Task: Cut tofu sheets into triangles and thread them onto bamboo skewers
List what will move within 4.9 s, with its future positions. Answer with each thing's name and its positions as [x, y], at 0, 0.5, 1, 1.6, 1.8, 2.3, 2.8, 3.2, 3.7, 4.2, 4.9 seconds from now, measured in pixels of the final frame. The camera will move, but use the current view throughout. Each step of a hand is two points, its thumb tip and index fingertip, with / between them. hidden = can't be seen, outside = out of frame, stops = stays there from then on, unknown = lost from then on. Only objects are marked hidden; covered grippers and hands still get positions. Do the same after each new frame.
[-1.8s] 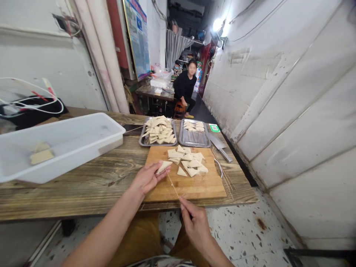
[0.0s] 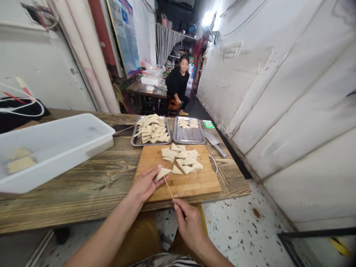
bamboo skewer: [169, 189] [180, 184] [199, 176] [195, 179] [185, 179] [169, 184] [165, 186] [164, 187] [165, 187] [165, 186] [167, 184]
tofu triangle: [163, 174] [182, 185] [201, 186] [197, 188] [188, 191] [174, 196] [171, 200] [170, 200] [171, 200] [171, 198] [171, 197]
tofu triangle: hidden hidden hidden [173, 161] [156, 163] [155, 163] [153, 162] [154, 163] [155, 164] [157, 165] [160, 166]
left hand: [161, 169]/[163, 168] [181, 179]/[182, 180] [189, 175]/[189, 170] [172, 165]/[172, 161] [157, 164]/[155, 161] [161, 167]/[156, 156] [152, 163]/[154, 160] [151, 163]/[154, 161] [153, 163]/[155, 161] [155, 164]/[157, 163] [158, 164]/[159, 163]
right hand: [177, 206]/[170, 201] [186, 197]/[179, 193] [205, 199]/[200, 194] [201, 201]/[195, 197] [192, 203]/[186, 200] [179, 208]/[174, 207] [178, 212]/[171, 210] [177, 212]/[169, 209] [177, 212]/[170, 209] [177, 210]/[169, 208] [177, 209]/[169, 206]

